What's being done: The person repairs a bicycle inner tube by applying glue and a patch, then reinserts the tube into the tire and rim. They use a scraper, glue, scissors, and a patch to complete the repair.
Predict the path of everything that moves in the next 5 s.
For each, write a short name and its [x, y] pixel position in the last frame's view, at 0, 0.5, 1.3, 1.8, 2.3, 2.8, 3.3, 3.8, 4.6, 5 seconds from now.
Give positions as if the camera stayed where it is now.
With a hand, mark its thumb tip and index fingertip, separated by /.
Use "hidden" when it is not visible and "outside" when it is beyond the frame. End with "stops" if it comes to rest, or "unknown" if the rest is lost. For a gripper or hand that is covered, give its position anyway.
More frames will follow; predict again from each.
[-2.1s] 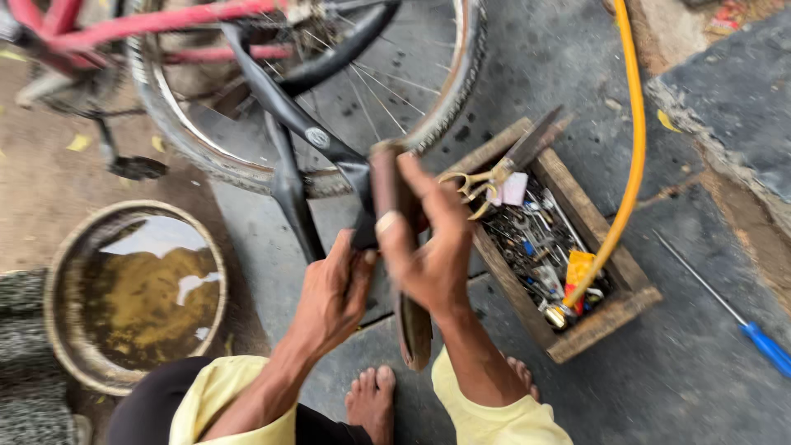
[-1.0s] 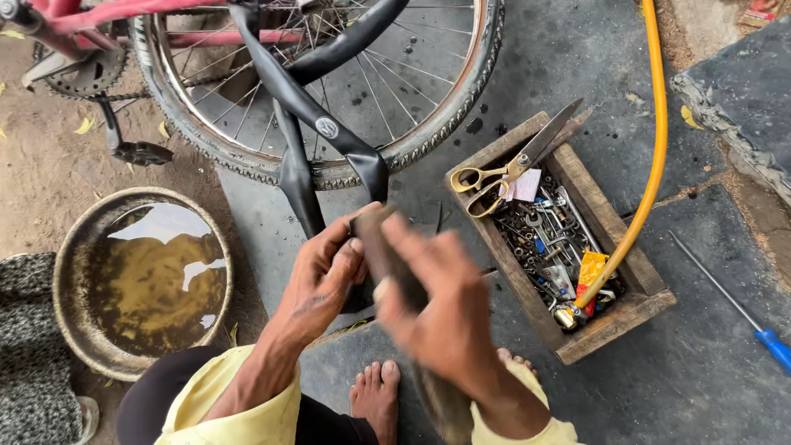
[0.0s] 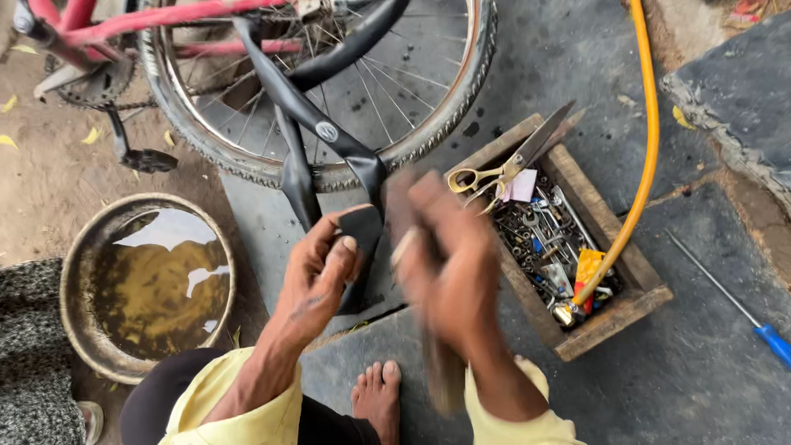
wooden sanding scraper: [424, 290] [409, 240] [405, 198] [399, 205] [398, 198] [400, 205] [398, 219] [413, 240] [510, 202] [553, 210]
small black rubber patch: [360, 225] [372, 231] hidden hidden [373, 241] [377, 244] [380, 248] [384, 251] [359, 242] [473, 185]
left hand: [352, 245]/[368, 220] [374, 255]/[376, 249] [369, 272]/[378, 279] [370, 270]/[371, 276] [367, 266]/[392, 263] [370, 273]/[398, 250] [371, 272]/[401, 242] [381, 267]/[405, 243] [364, 254]/[372, 224] [466, 201]/[474, 191]
right hand: [424, 238]/[437, 199] [409, 194]/[431, 139] [407, 124]/[427, 113] [404, 136]/[421, 124] [393, 137]/[418, 106] [389, 150]/[418, 110] [379, 169]/[409, 120] [401, 188]/[423, 148] [533, 160]/[575, 151] [624, 145]/[662, 133]

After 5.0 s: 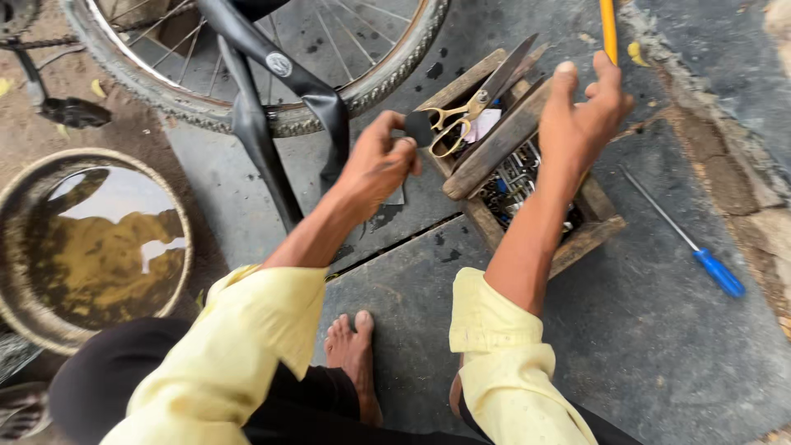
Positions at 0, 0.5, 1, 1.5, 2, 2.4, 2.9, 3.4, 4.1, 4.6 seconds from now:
small black rubber patch: [418, 127] [468, 163] [474, 182] stops
black bicycle inner tube: [326, 104] [326, 104] [326, 104] [269, 143] [42, 215] [36, 220] [21, 222] [50, 200] [103, 150] [107, 147]
red and yellow glue tube: [547, 199] [553, 192] [526, 201] [515, 181] [160, 234] [128, 235] [257, 227] [247, 210] [486, 166] [485, 184]
left hand: [410, 143]/[418, 133] [455, 170]/[448, 154] [365, 128]/[364, 102] [327, 254]/[293, 215] [266, 296]/[290, 257] [281, 284]/[292, 243] [276, 278]/[279, 230] [282, 278]/[293, 230] [289, 263]/[299, 219] [295, 262]/[302, 217]
right hand: [565, 73]/[600, 57] [534, 197]/[561, 179] [529, 214]/[559, 198] [602, 166]/[591, 152] [336, 169]/[330, 162] [345, 168]/[343, 142] [370, 178]/[360, 179] [394, 159]/[393, 138] [532, 146]/[558, 127] [557, 147]/[574, 149]

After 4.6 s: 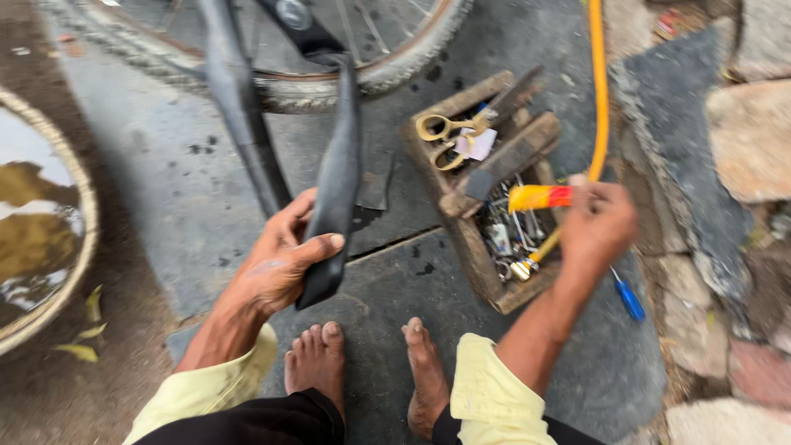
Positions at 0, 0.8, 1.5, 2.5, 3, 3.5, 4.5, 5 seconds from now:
black bicycle inner tube: [347, 82] [316, 111] [318, 109] [329, 100] [318, 106] stops
red and yellow glue tube: [546, 197] [388, 150] [389, 162] [512, 134] [486, 147] stops
left hand: [340, 243]/[338, 194] [330, 254]/[335, 192] [330, 252]/[335, 190] [325, 262]/[328, 195] [323, 265]/[324, 196] [320, 273]/[325, 211] [321, 272]/[332, 218] [316, 272]/[326, 212]
right hand: [578, 174]/[590, 178] [401, 152]/[398, 134] [397, 156]/[399, 136] [515, 116]/[521, 121] [375, 221]/[344, 194] [358, 222]/[319, 205] [351, 228]/[316, 207] [351, 223]/[317, 204]

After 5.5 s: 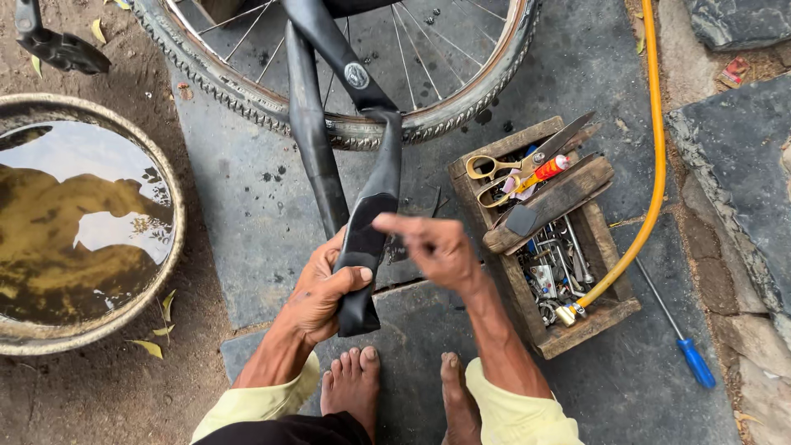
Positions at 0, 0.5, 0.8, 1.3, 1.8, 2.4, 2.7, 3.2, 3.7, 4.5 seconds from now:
left hand: [366, 274]/[377, 227] [372, 265]/[379, 230] [374, 265]/[380, 239] [371, 264]/[379, 220] [372, 257]/[379, 215] [376, 260]/[381, 212] [374, 257]/[378, 208] [367, 255]/[371, 204] [369, 269]/[379, 211] [379, 258]/[380, 219]
right hand: [398, 236]/[369, 217] [397, 238]/[361, 222] [401, 241]/[365, 222] [401, 234]/[372, 215] [401, 228]/[372, 204] [403, 225]/[389, 196] [397, 243]/[389, 208] [391, 268]/[370, 238] [582, 171]/[552, 155] [527, 172]/[537, 161]

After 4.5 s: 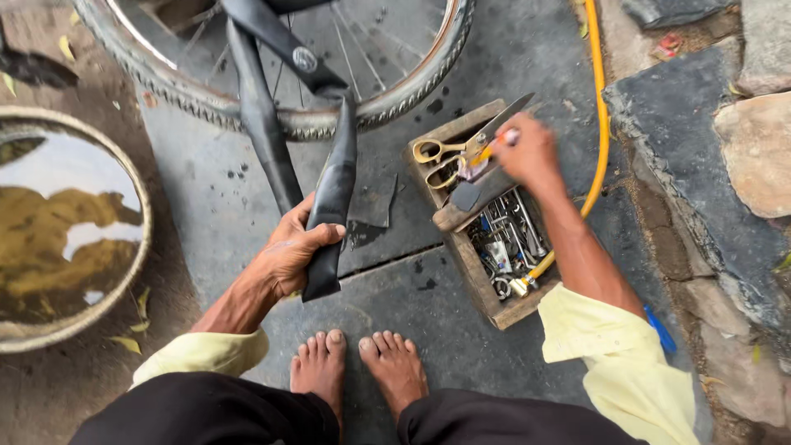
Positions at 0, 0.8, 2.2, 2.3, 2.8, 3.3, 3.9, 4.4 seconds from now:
wooden sanding scraper: [484, 192] [484, 192] [484, 192] [484, 192] [484, 192] [484, 192] [484, 192] [503, 174]
small black rubber patch: [465, 197] [465, 197] [470, 196] [473, 196] [472, 196] [480, 192] [480, 190] [477, 197]
black bicycle inner tube: [347, 109] [355, 109] [374, 94] stops
red and yellow glue tube: [497, 146] [519, 176] [515, 183] [518, 182] [498, 193] [506, 246] [495, 250] [495, 250]
left hand: [344, 233]/[346, 197] [352, 233]/[357, 201] [459, 208]/[458, 186] [461, 209]/[461, 187] [459, 208]/[463, 187] [461, 212]/[465, 184] [460, 221]/[464, 186] [458, 222]/[453, 182]
right hand: [497, 146]/[507, 135] [533, 178]/[528, 169] [531, 182]/[527, 179] [529, 182]/[526, 182] [501, 202]/[503, 190] [509, 239]/[519, 220] [477, 229]/[482, 199] [475, 231]/[478, 200]

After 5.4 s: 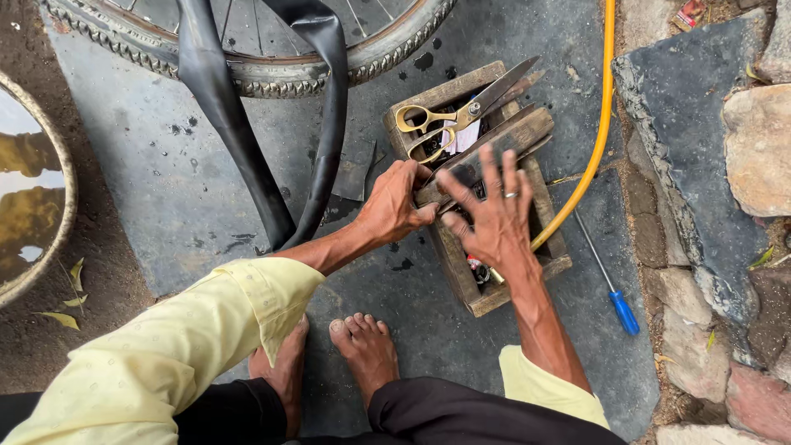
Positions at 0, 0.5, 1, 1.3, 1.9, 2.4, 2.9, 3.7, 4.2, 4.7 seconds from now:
small black rubber patch: [462, 176] [457, 185] [459, 190] [459, 192] [459, 187] [454, 185] [458, 182] stops
right hand: [450, 224]/[449, 184] [459, 222]/[460, 181] [457, 220]/[460, 178] [453, 220]/[456, 179] [445, 226]/[452, 180] [446, 221]/[453, 179] [437, 227]/[440, 183] [446, 243]/[450, 204] [462, 225]/[476, 190] [445, 244]/[457, 206]

